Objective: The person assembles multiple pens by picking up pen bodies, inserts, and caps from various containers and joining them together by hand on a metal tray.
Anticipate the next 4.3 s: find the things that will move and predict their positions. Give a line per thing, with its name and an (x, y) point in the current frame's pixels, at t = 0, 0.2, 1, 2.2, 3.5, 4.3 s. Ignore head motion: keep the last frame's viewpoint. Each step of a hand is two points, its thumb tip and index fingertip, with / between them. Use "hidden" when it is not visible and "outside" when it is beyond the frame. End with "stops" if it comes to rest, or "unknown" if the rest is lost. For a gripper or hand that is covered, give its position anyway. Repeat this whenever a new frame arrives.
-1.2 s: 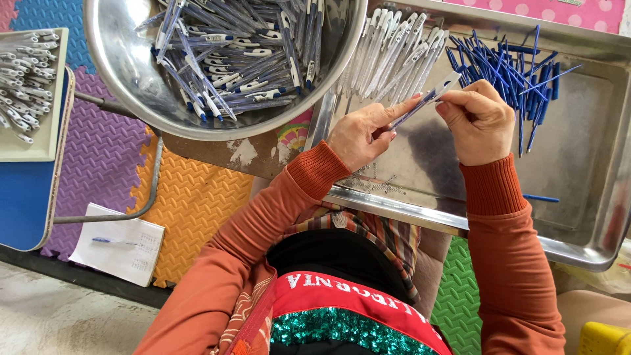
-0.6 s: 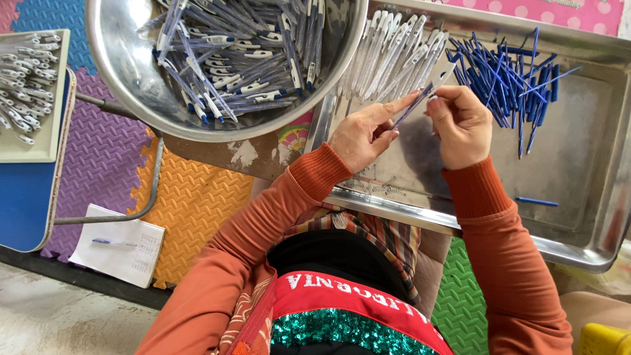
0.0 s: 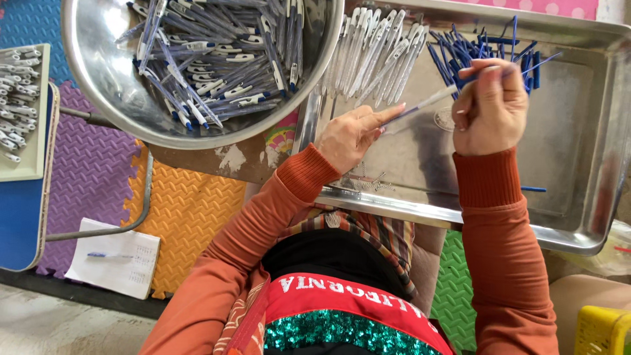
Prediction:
clear pen barrel with white clip: (419, 106) (417, 110) (366, 125) (357, 100) (381, 74) (381, 74)
thin blue ink refill: hidden hidden hidden (411, 146) (423, 123) (422, 105)
blue pen plunger: (479, 74) (523, 76) (426, 116) (424, 133) (448, 124) (488, 141)
left hand: (378, 130)/(398, 106) (379, 128)/(398, 110) (355, 127)/(362, 112) (351, 113)/(344, 115) (341, 153)/(338, 153) (322, 174)/(324, 173)
right hand: (493, 69)/(480, 74) (559, 64)/(533, 65) (402, 123)/(391, 125) (401, 154)/(400, 146) (433, 135)/(431, 132) (521, 197)/(532, 186)

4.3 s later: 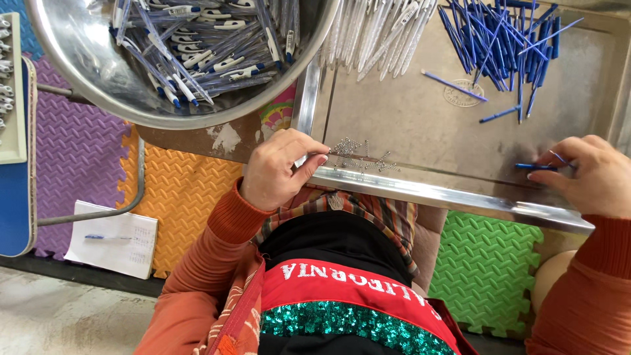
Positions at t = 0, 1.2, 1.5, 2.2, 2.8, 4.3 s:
clear pen with white clip and blue button: hidden hidden hidden (393, 55) (395, 69) (391, 76)
short blue plastic pen insert: (536, 167) (491, 88) (491, 88) (491, 88) (491, 88) hidden
left hand: (323, 154)/(326, 152) (273, 48)/(265, 31) unknown
right hand: (531, 174)/(544, 162) (467, 29)/(468, 32) (457, 27)/(459, 46) (406, 78)/(401, 71) (401, 77)/(402, 72) (440, 51)/(438, 48)

